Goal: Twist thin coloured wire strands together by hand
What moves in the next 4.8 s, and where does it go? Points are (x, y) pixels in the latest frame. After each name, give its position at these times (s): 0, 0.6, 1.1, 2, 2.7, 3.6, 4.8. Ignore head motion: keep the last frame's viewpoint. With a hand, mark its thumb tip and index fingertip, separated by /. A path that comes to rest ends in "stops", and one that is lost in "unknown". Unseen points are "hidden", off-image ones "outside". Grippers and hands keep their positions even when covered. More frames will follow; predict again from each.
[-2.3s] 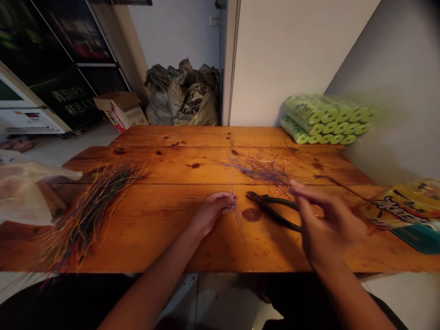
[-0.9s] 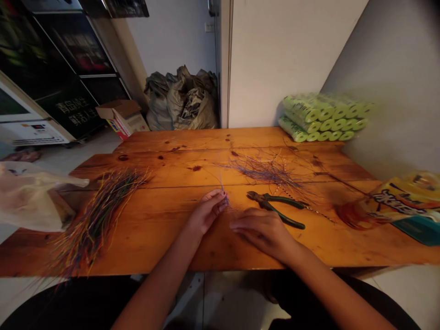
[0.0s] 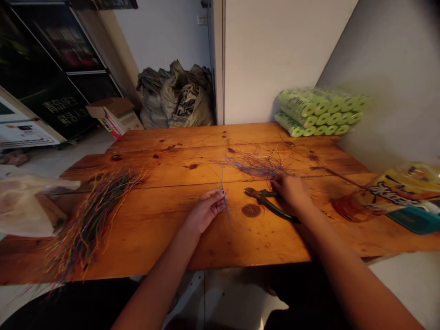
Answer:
small bunch of thin purple and orange wire strands: (224, 196) (225, 197) (225, 196) (233, 208) (230, 205) (202, 189) (240, 201)
left hand: (225, 194)/(224, 194) (225, 193)/(224, 192) (225, 192)/(225, 192) (233, 207)/(233, 207) (230, 207)/(231, 207) (202, 185)/(199, 185) (241, 204)/(242, 202)
right hand: (276, 181)/(276, 185) (285, 176)/(285, 177) (319, 160)/(323, 160) (241, 225)/(229, 219) (238, 234)/(227, 230) (235, 237)/(224, 238) (245, 190)/(249, 190)

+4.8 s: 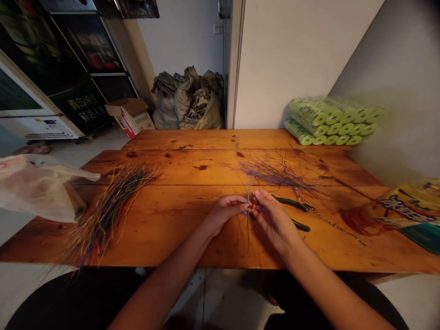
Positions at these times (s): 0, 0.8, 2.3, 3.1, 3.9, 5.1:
small bunch of thin purple and orange wire strands: (248, 204) (251, 207) (245, 204) (244, 203) (244, 201) (234, 191)
left hand: (249, 206)/(250, 205) (252, 208)/(253, 208) (247, 204)/(248, 205) (245, 201)/(246, 203) (245, 200)/(245, 202) (226, 177)/(226, 176)
right hand: (255, 193)/(258, 194) (253, 188)/(262, 196) (314, 149)/(309, 146) (241, 183)/(240, 182) (243, 183)/(242, 180) (243, 207)/(244, 216)

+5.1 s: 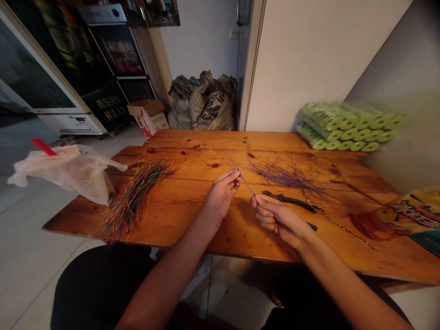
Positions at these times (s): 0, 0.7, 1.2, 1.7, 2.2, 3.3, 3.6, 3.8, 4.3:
small bunch of thin purple and orange wire strands: (247, 185) (241, 181) (246, 187) (252, 198) (220, 256) (209, 237) (209, 236) (208, 235) (202, 234)
left hand: (240, 172)/(240, 172) (227, 162)/(227, 162) (230, 164)/(231, 162) (250, 202)/(252, 196) (222, 255)/(219, 254) (209, 231)/(211, 223) (209, 230)/(211, 222) (207, 229)/(209, 221) (201, 229)/(203, 220)
right hand: (255, 199)/(256, 207) (256, 203)/(259, 214) (260, 206)/(258, 210) (256, 207)/(253, 209) (229, 260)/(230, 288) (237, 223)/(237, 206) (236, 227)/(234, 215) (235, 245)/(231, 232) (240, 257)/(235, 252)

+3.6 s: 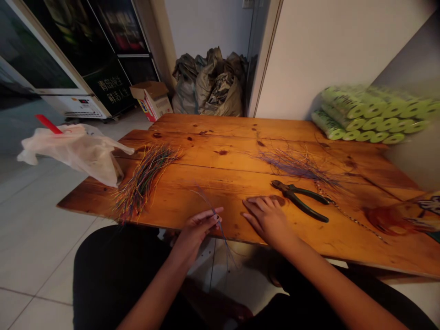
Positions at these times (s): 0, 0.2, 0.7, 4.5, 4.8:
small bunch of thin purple and orange wire strands: (219, 222) (217, 220) (212, 219) (233, 234) (240, 217)
left hand: (219, 216)/(220, 208) (217, 215)/(218, 207) (211, 214)/(211, 206) (233, 227)/(236, 224) (240, 217)/(244, 215)
right hand: (245, 215)/(243, 203) (244, 231)/(239, 219) (249, 243)/(243, 237) (273, 204)/(261, 202) (243, 223)/(238, 222)

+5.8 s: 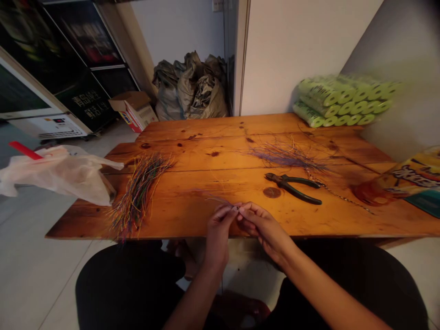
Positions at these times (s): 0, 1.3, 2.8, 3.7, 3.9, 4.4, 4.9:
small bunch of thin purple and orange wire strands: (236, 209) (228, 204) (227, 213) (229, 216) (229, 216) (227, 217) (225, 222)
left hand: (238, 209)/(241, 211) (231, 206)/(232, 205) (229, 210)/(226, 214) (228, 214)/(229, 227) (230, 221)/(230, 216) (227, 213)/(225, 216) (227, 221)/(229, 221)
right hand: (242, 207)/(242, 214) (234, 209)/(230, 210) (233, 218)/(234, 223) (238, 220)/(237, 224) (237, 217)/(240, 222) (235, 221)/(235, 226) (233, 225)/(239, 230)

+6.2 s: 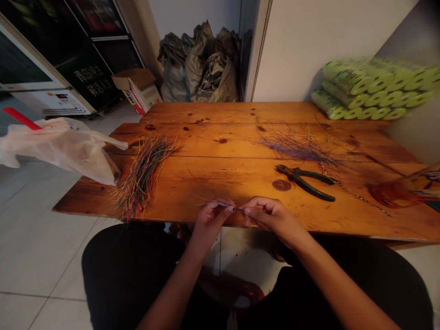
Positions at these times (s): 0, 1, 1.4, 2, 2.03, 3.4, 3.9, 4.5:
small bunch of thin purple and orange wire strands: (234, 208) (220, 209) (221, 207) (223, 209) (223, 209) (222, 213) (224, 219) (222, 213)
left hand: (233, 207)/(233, 209) (233, 206)/(234, 211) (231, 205)/(231, 208) (233, 209)/(233, 211) (234, 209)/(234, 211) (234, 211)/(235, 214) (229, 216)/(233, 216) (232, 211)/(232, 214)
right hand: (246, 208)/(241, 212) (240, 211)/(237, 198) (243, 207)/(239, 199) (239, 213)/(238, 212) (238, 214)/(239, 213) (250, 214)/(246, 204) (244, 210)/(238, 218) (241, 215)/(238, 219)

